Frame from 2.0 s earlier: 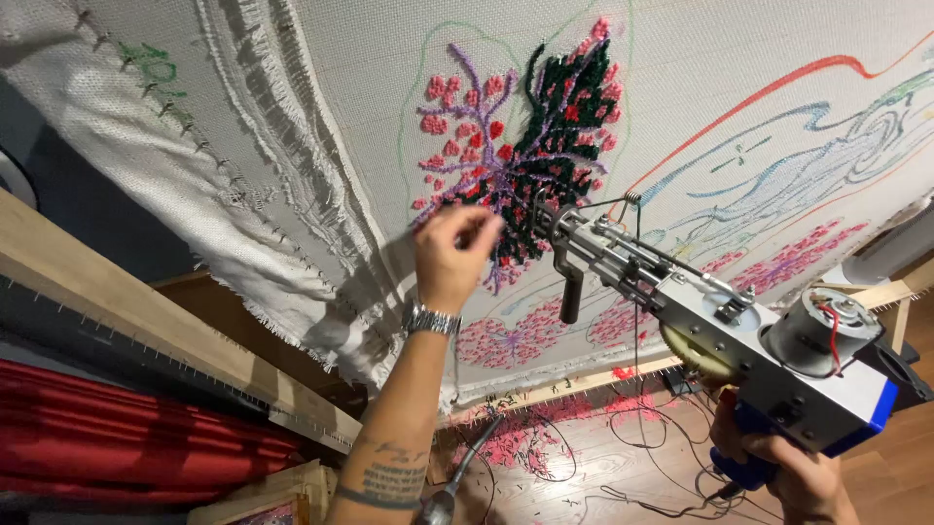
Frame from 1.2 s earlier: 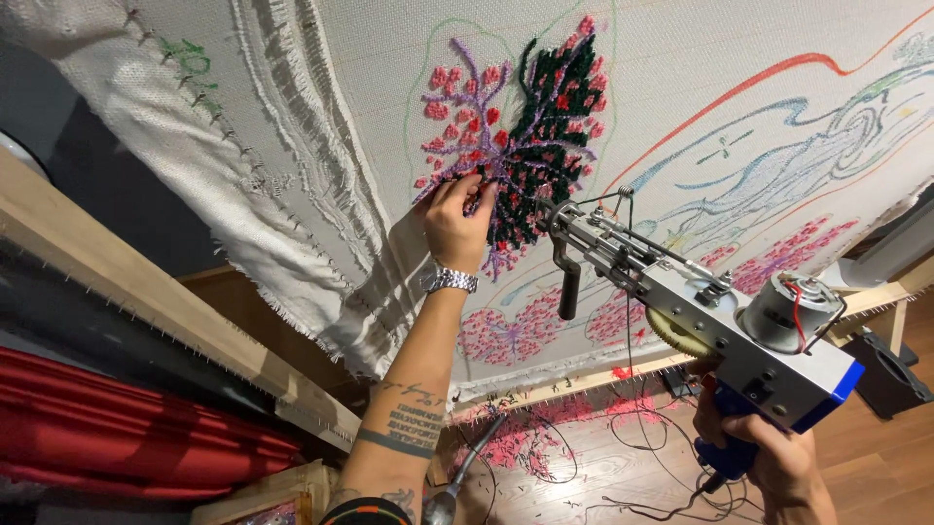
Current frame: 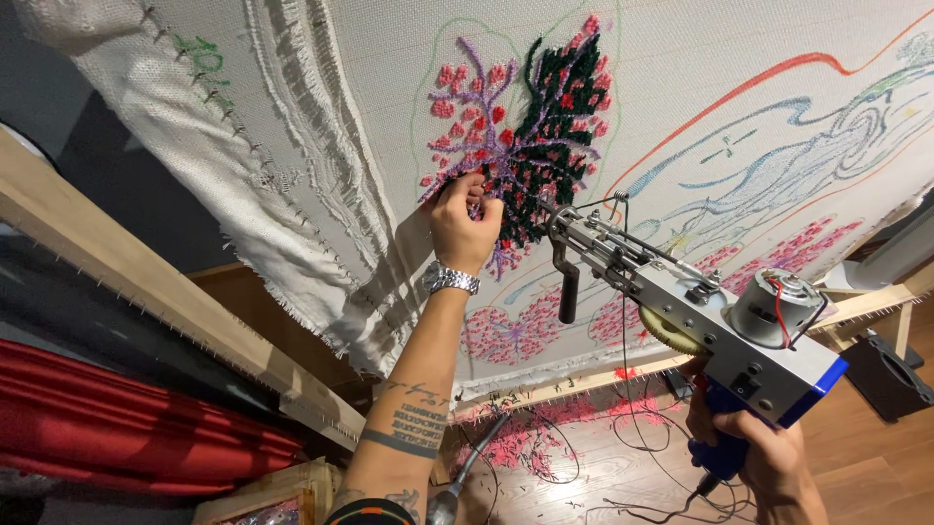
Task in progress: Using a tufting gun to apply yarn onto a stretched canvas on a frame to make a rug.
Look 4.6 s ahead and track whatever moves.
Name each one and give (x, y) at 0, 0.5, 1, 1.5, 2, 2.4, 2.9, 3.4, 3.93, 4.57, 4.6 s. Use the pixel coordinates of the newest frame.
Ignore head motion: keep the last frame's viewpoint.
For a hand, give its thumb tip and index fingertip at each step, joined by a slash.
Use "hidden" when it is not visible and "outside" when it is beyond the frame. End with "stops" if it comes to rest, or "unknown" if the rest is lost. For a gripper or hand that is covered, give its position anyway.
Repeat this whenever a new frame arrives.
silver and blue tufting gun: (692, 315) (686, 317) (679, 317) (679, 317) (679, 313) (662, 299) (652, 282) (641, 279) (646, 286) (641, 280) (639, 278)
left hand: (488, 196)/(482, 178) (486, 198)/(481, 200) (484, 178)/(481, 182) (491, 192)/(486, 189) (505, 223)/(502, 226) (565, 277)/(565, 265) (582, 267)/(586, 274) (580, 263)/(576, 266) (579, 265)/(577, 265) (577, 258)/(580, 257) (577, 258)/(579, 257)
right hand: (722, 422)/(696, 378) (721, 423)/(693, 378) (715, 426)/(688, 375) (716, 428)/(685, 373) (717, 421)/(689, 372) (705, 401)/(678, 353) (689, 387)/(663, 337) (670, 378)/(651, 335) (679, 386)/(657, 339) (675, 375)/(649, 330) (674, 375)/(647, 330)

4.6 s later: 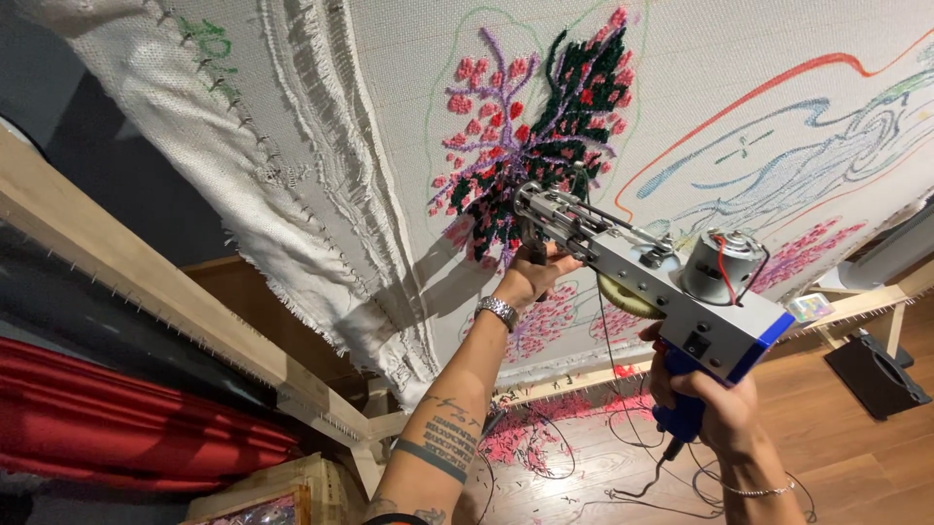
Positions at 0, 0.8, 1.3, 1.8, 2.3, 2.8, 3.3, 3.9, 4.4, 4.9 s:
silver and blue tufting gun: (644, 283) (636, 289) (616, 280) (550, 285) (569, 279) (573, 276) (581, 275) (646, 290) (655, 299) (637, 290)
left hand: (580, 261)/(581, 260) (569, 259)/(567, 262) (554, 254)/(550, 258) (499, 252)/(494, 242) (495, 234)/(473, 239) (490, 229)/(468, 239) (498, 221)/(477, 220) (572, 257)/(550, 260) (586, 267)/(583, 281) (582, 273)/(585, 283)
right hand: (680, 384)/(653, 337) (671, 397)/(647, 347) (649, 386)/(632, 347) (583, 384)/(586, 352) (577, 368)/(575, 347) (578, 367)/(576, 346) (587, 368)/(585, 344) (676, 399)/(663, 353) (687, 415)/(673, 362) (668, 398)/(649, 353)

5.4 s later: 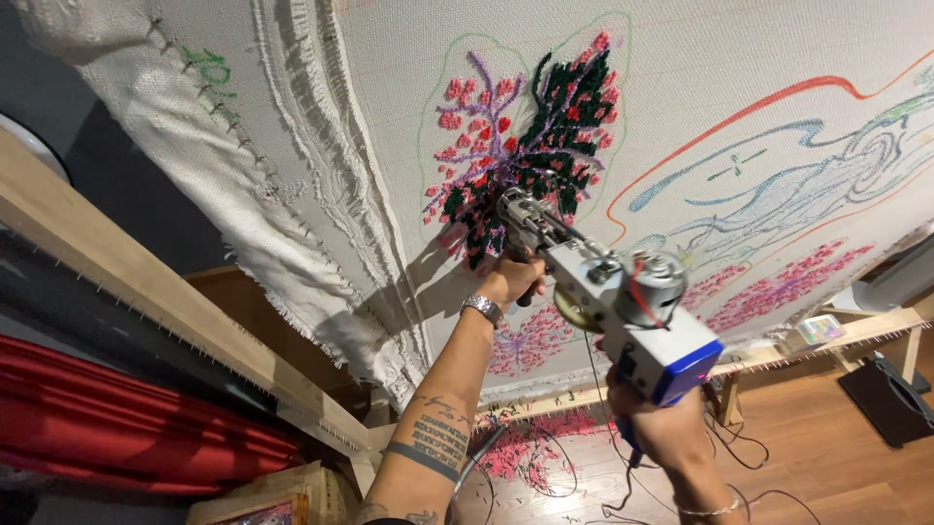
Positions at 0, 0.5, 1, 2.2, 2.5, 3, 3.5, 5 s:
silver and blue tufting gun: (590, 292) (569, 287) (573, 287) (637, 296) (629, 293) (584, 292) (586, 285) (671, 303)
left hand: (543, 265)/(540, 266) (523, 254)/(515, 261) (522, 250)/(474, 236) (575, 278)/(569, 284) (572, 276)/(568, 279) (540, 254)/(544, 253) (536, 256)/(535, 253) (593, 276)/(595, 279)
right hand: (614, 386)/(616, 358) (582, 368)/(584, 344) (589, 370)/(588, 346) (667, 404)/(652, 357) (659, 397)/(641, 353) (618, 384)/(618, 360) (608, 371)/(602, 346) (701, 414)/(675, 361)

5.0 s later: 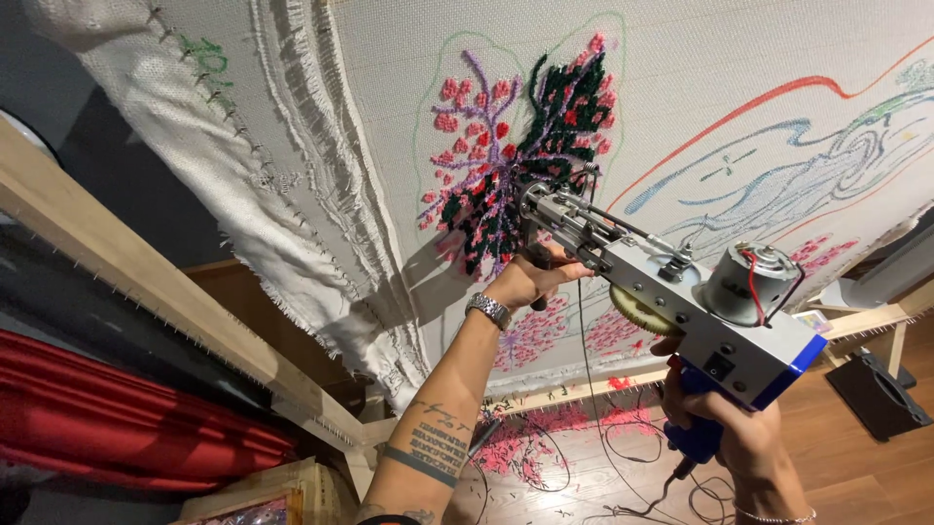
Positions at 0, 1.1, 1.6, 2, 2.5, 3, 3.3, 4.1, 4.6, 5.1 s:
silver and blue tufting gun: (660, 295) (591, 268) (594, 271) (611, 279) (650, 290) (630, 284) (610, 274) (578, 269) (594, 268) (646, 286)
left hand: (584, 270)/(586, 272) (541, 251)/(529, 255) (543, 244)/(543, 238) (549, 253)/(532, 254) (578, 259)/(555, 269) (572, 266)/(561, 270) (567, 256)/(555, 261) (528, 239)/(514, 241) (545, 236)/(534, 235) (579, 261)/(560, 271)
right hand: (690, 403)/(664, 352) (609, 368)/(603, 336) (605, 366)/(593, 338) (628, 376)/(618, 343) (677, 398)/(660, 351) (663, 386)/(639, 343) (637, 374)/(626, 335) (590, 361)/(589, 333) (609, 364)/(605, 333) (676, 399)/(659, 345)

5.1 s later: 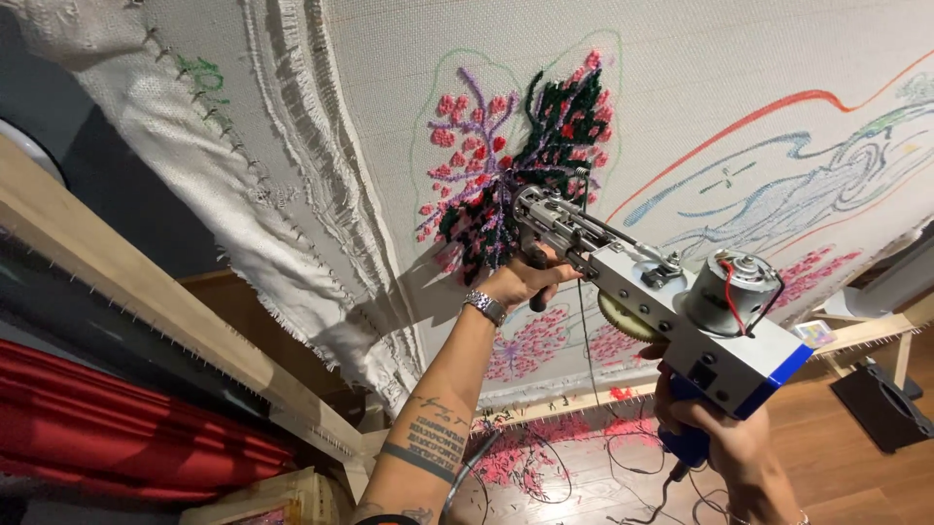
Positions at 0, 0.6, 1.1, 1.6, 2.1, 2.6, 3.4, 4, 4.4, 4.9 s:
silver and blue tufting gun: (644, 299) (636, 306) (613, 293) (592, 279) (601, 277) (630, 297) (626, 307) (590, 296) (572, 289) (582, 286)
left hand: (577, 273)/(557, 282) (577, 290)/(572, 296) (567, 277)/(547, 279) (542, 253)/(530, 260) (557, 245)/(538, 252) (565, 267)/(558, 275) (569, 292)/(561, 293) (544, 271)/(532, 282) (527, 260)/(517, 265) (537, 255)/(534, 249)
right hand: (673, 414)/(657, 360) (668, 421)/(652, 372) (641, 399)/(626, 355) (605, 376)/(600, 351) (618, 374)/(613, 344) (654, 402)/(646, 359) (657, 414)/(640, 365) (610, 398)/(611, 368) (581, 382)/(581, 359) (594, 384)/(592, 353)

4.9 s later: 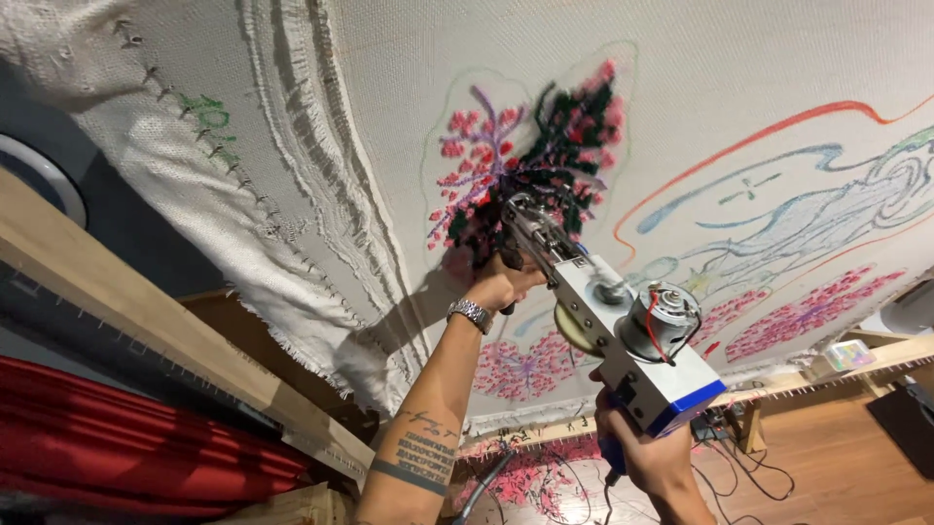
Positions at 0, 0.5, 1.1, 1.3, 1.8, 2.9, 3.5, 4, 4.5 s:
silver and blue tufting gun: (597, 308) (608, 315) (683, 348) (696, 354) (671, 355) (587, 335) (579, 332) (570, 325) (571, 323)
left hand: (551, 273)/(548, 266) (560, 275)/(544, 276) (600, 301)/(593, 312) (601, 312)/(595, 314) (497, 235)/(503, 195) (496, 241)/(497, 202) (502, 284)/(484, 290) (472, 281)/(456, 262) (472, 273)/(456, 257)
right hand: (607, 415)/(605, 381) (615, 426)/(613, 388) (706, 475)/(686, 413) (728, 482)/(698, 417) (696, 489)/(682, 431) (592, 438)/(603, 419) (598, 433)/(604, 402) (571, 424)/(576, 396) (570, 427)/(579, 407)

